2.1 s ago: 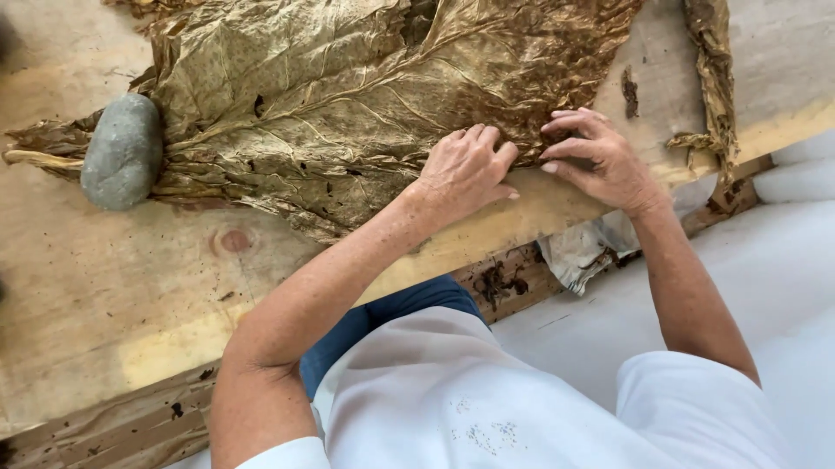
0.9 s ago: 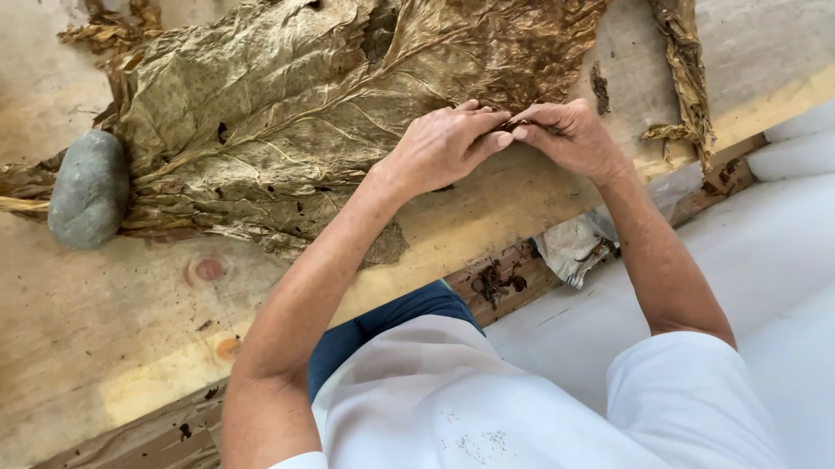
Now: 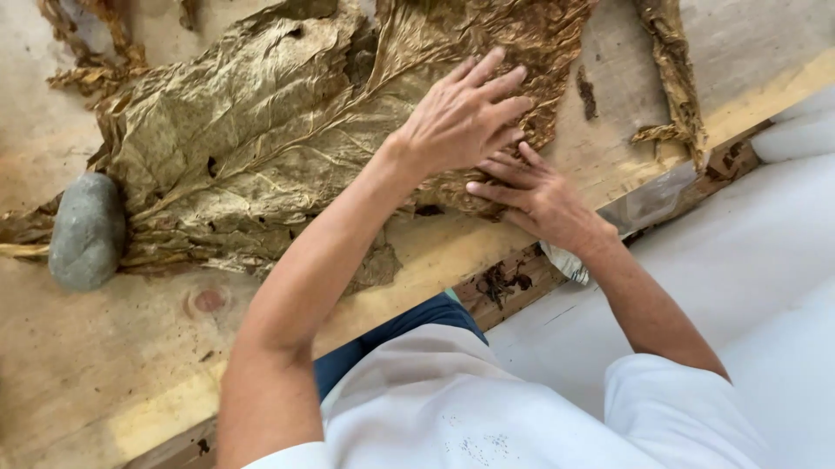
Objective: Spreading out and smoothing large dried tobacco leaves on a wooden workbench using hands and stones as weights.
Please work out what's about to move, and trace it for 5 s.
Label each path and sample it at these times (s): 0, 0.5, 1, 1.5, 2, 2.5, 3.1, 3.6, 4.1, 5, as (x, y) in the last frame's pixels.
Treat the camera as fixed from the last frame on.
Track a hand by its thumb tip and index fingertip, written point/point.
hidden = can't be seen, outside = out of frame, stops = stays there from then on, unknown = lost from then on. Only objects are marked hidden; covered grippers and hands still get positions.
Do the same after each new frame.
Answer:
broad olive-brown tobacco leaf: (346, 117) (346, 121) (352, 113) (400, 107) stops
crumpled golden-brown tobacco leaf: (672, 68) (672, 68) (672, 68) (672, 68) outside (480, 43) (278, 142) (249, 129) (104, 227) outside
left hand: (522, 137)/(522, 113) (544, 139)/(555, 59) (548, 142)/(556, 60) (547, 204)/(563, 141) (544, 226)/(569, 182) (375, 130)/(386, 103) (241, 144)/(244, 141) (135, 117)/(122, 83) (48, 294)/(65, 282) outside
right hand: (496, 206)/(476, 184) (481, 247)/(470, 209) (529, 34)/outside (531, 31)/outside outside outside (323, 138)/(327, 136) (346, 143)/(357, 118) (270, 168)/(220, 130) outside

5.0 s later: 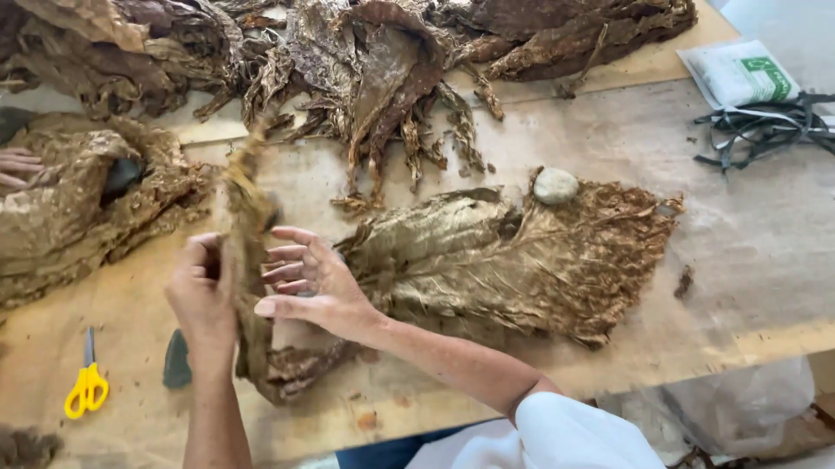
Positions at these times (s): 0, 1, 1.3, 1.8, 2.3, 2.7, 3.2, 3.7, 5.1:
crumpled golden-brown tobacco leaf: (250, 267) (173, 153) (172, 154) (267, 59) (467, 58) (456, 52) outside outside (57, 76)
left hand: (229, 239)/(231, 246) (178, 201)/(193, 207) (215, 203)/(232, 199) (256, 143)/(268, 141) (369, 100)/(363, 105) (335, 91)/(334, 100) (166, 81)/(170, 82) (1, 172)/(3, 160) (80, 164)/(83, 152)
right hand: (262, 310)/(273, 232) (295, 251)/(289, 226) (315, 246)/(315, 229) (378, 196)/(392, 196) (473, 172)/(472, 180) (473, 182)/(479, 188) (462, 167)/(471, 172) (326, 232)/(327, 195) (401, 242)/(406, 233)

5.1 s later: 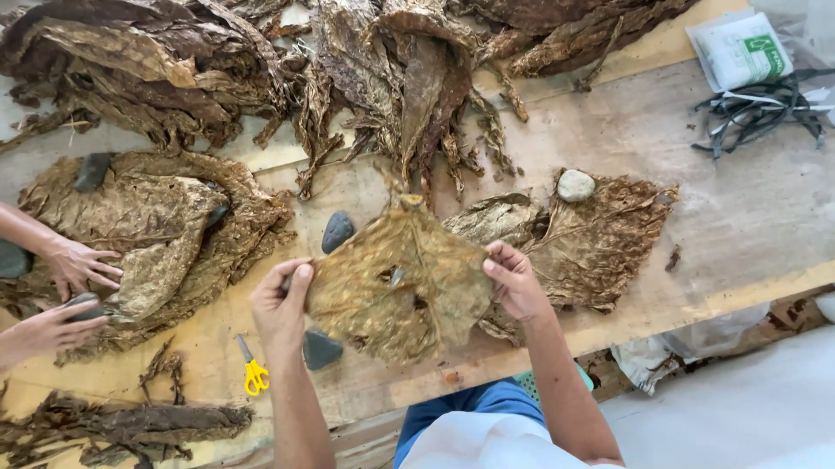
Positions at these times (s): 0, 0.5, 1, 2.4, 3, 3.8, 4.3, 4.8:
crumpled golden-brown tobacco leaf: (398, 284) (449, 266) (376, 177) (333, 279) (370, 244) (538, 214) (530, 221) (523, 225)
left hand: (312, 266)/(310, 257) (366, 297)/(367, 281) (399, 247)/(368, 230) (266, 259)/(265, 251) (282, 220)/(279, 221) (500, 201)/(488, 201) unknown
right hand: (485, 264)/(487, 256) (464, 214)/(466, 203) (392, 266)/(373, 246) (374, 278)/(365, 272) (468, 230)/(469, 228) (572, 195)/(558, 196) unknown

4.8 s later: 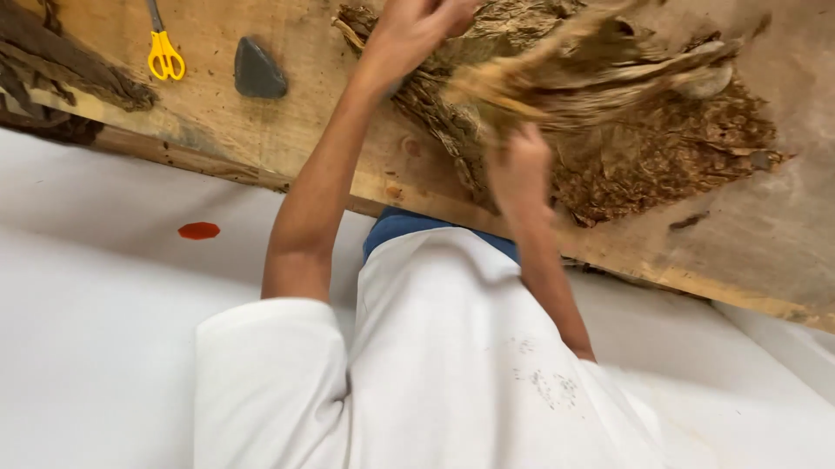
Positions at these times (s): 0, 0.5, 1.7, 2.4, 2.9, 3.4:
crumpled golden-brown tobacco leaf: (587, 78) (511, 65) (530, 81) (540, 85) (551, 78) (566, 77)
oblong grey stone: (397, 45) (397, 45) (397, 45) (324, 66) (392, 63) (389, 61)
left hand: outside (394, 54)/(383, 59) (395, 98)/(366, 64) (349, 84)/(290, 55) (407, 85)/(370, 52) (526, 47)/(519, 24)
right hand: (485, 126)/(489, 142) (484, 142)/(497, 83) (439, 118)/(427, 60) (437, 122)/(421, 38) (450, 111)/(423, 46) (458, 127)/(477, 89)

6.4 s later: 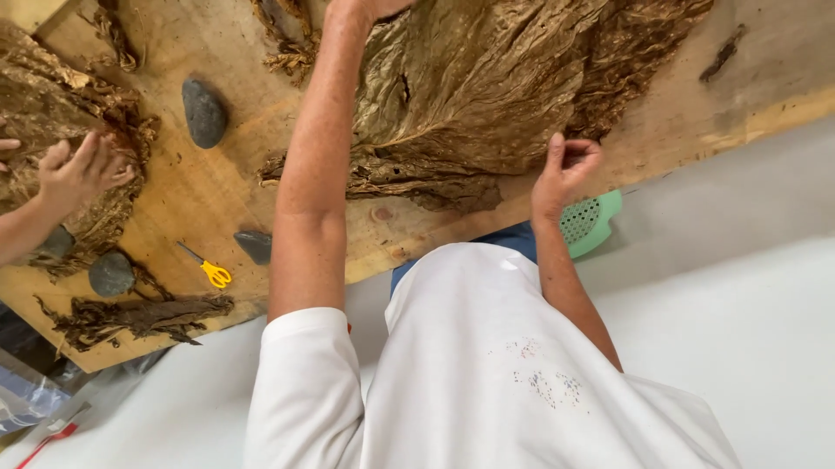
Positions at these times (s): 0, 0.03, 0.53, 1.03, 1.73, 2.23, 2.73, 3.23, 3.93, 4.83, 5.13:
crumpled golden-brown tobacco leaf: (476, 85) (475, 84) (459, 94) (469, 96) (485, 90) (491, 87) (502, 76) (508, 84) (465, 83) (462, 71) (456, 79)
right hand: (556, 130)/(572, 139) (559, 124)/(581, 131) (530, 67)/(542, 24) (608, 65)/(604, 42) (613, 46)/(598, 38) (632, 63)/(625, 61) (639, 56)/(653, 60) (724, 57)/(714, 23) (537, 77)/(570, 57) (508, 84)/(582, 53) (484, 53)/(527, 11)

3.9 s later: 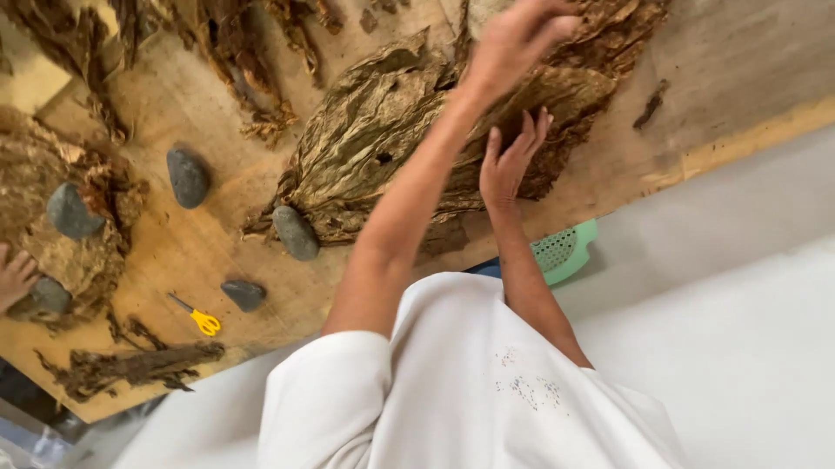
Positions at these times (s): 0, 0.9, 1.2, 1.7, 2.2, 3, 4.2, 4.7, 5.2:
crumpled golden-brown tobacco leaf: (431, 137) (428, 124) (420, 132) (409, 142) (397, 137) (392, 133) (463, 137) (463, 135) (434, 154)
round pale stone: (485, 13) (485, 13) (485, 13) (485, 13) (485, 13) (485, 13) hidden (395, 92) (394, 93)
left hand: (573, 28)/(572, 12) (406, 29)/(395, 22) (433, 40)/(424, 17) (400, 103)/(381, 68) (376, 117)/(353, 85) (290, 63)/(282, 70) unknown
right hand: (496, 128)/(525, 109) (474, 132)/(537, 102) (445, 111)/(477, 76) (382, 139)/(407, 74) (382, 138)/(409, 71) (389, 146)/(413, 78) (399, 133)/(438, 69) (405, 149)/(421, 75) (454, 104)/(476, 72)

